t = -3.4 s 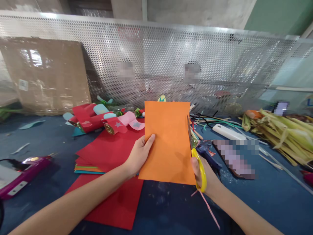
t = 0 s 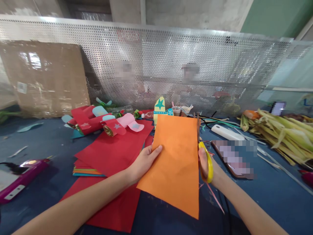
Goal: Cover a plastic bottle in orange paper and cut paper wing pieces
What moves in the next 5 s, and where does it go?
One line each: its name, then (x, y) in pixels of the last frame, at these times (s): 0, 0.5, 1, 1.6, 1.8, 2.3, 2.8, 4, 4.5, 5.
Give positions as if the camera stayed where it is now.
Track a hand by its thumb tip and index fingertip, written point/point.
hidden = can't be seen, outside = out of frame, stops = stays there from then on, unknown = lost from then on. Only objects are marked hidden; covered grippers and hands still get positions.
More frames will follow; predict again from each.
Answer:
orange paper sheet: (174, 162) (174, 163) (161, 138) (158, 132) (166, 141) (171, 149) (215, 132) (178, 162) (176, 169) (171, 165)
yellow-handled scissors: hidden (203, 148) (189, 158) (174, 176) stops
green plastic bottle: (188, 141) (188, 141) (188, 141) (188, 141) (188, 141) (188, 141) (188, 141) (158, 122) (168, 127) (172, 129)
left hand: (165, 146)/(168, 152) (166, 148)/(168, 153) (150, 135)/(155, 137) (146, 132)/(150, 130) (154, 137)/(159, 138) (164, 152)/(165, 150) (158, 139)/(158, 139) (156, 131)/(168, 123) (160, 131)/(178, 122) (161, 132)/(179, 122)

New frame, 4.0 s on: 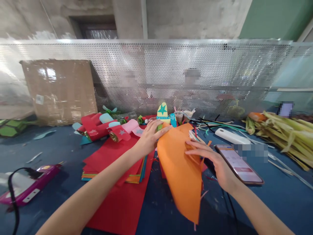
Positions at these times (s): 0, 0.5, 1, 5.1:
orange paper sheet: (181, 166) (179, 173) (174, 169) (163, 143)
green plastic bottle: (160, 128) (168, 133) (171, 135) hidden
left hand: (160, 136)/(170, 128) (163, 136)/(179, 127) (164, 137)/(180, 127) unknown
right hand: (208, 154)/(187, 154) (191, 154)/(192, 140) (189, 153)/(188, 134) (166, 147)/(174, 133)

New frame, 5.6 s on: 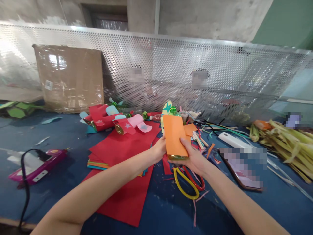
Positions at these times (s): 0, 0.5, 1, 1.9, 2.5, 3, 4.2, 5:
orange paper sheet: (175, 136) (177, 136) (187, 142) (175, 142) (172, 140) (169, 141) (169, 142) (173, 144)
green plastic bottle: (175, 133) (176, 133) (185, 134) (175, 136) (171, 135) (168, 136) (168, 136) (171, 137)
left hand: (180, 139)/(178, 135) (170, 128)/(177, 124) (185, 133)/(185, 132) (178, 131)/(177, 131) (174, 130)/(171, 129) (170, 129)/(169, 129) (169, 126)/(167, 127) (168, 119)/(176, 124)
right hand: (178, 138)/(172, 138) (180, 139)/(171, 141) (191, 138)/(179, 147) (180, 150)/(173, 148) (176, 149)/(176, 133) (173, 146)/(177, 130) (170, 147)/(179, 128) (176, 148)/(176, 127)

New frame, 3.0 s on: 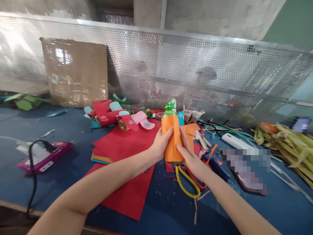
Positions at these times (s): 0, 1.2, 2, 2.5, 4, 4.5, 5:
orange paper sheet: (172, 138) (172, 140) (176, 142) (176, 145) (174, 140) (173, 139) (184, 150)
green plastic bottle: (172, 134) (171, 134) (174, 135) (174, 136) (172, 134) (171, 134) (180, 148)
left hand: (174, 127)/(172, 127) (172, 124)/(170, 125) (172, 117)/(180, 122) (174, 124)/(180, 119) (174, 120)/(174, 120) (175, 121)/(171, 120) (166, 128)/(154, 106)
right hand: (177, 144)/(180, 128) (174, 145)/(182, 127) (180, 146)/(180, 125) (179, 152)/(180, 127) (179, 143)/(182, 125) (168, 153)/(178, 129) (191, 160)/(182, 139)

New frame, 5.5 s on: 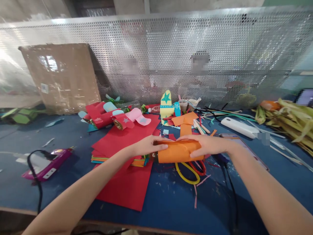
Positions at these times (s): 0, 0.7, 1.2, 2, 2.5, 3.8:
right hand: (191, 156)/(177, 140) (187, 147)/(184, 141) (187, 144)/(186, 136) (192, 143)/(188, 138) (194, 142)/(190, 138) (191, 143)/(191, 143)

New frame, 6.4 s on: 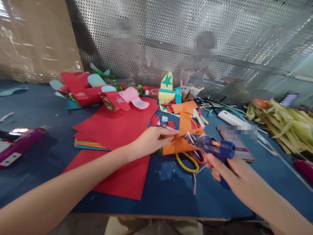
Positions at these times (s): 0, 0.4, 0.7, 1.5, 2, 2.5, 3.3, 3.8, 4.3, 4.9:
blue hot glue gun: (218, 151) (216, 149) (215, 149) (235, 146) (244, 144) (247, 145) (215, 149) (198, 146) (203, 146) (206, 146)
left hand: (172, 137)/(181, 134) (171, 138)/(180, 134) (171, 139)/(181, 135) (172, 139)/(179, 134) (171, 139)/(179, 135) (172, 139)/(179, 134) (178, 145)/(182, 135) (177, 150)/(172, 146) (177, 150)/(175, 143) (177, 151)/(176, 141)
right hand: (208, 155)/(208, 165) (206, 156)/(212, 170) (206, 155)/(216, 176) (223, 149)/(237, 175) (229, 148)/(241, 174) (232, 148)/(242, 174) (204, 153)/(216, 176) (189, 150)/(203, 174) (193, 151)/(207, 175) (195, 152)/(211, 175)

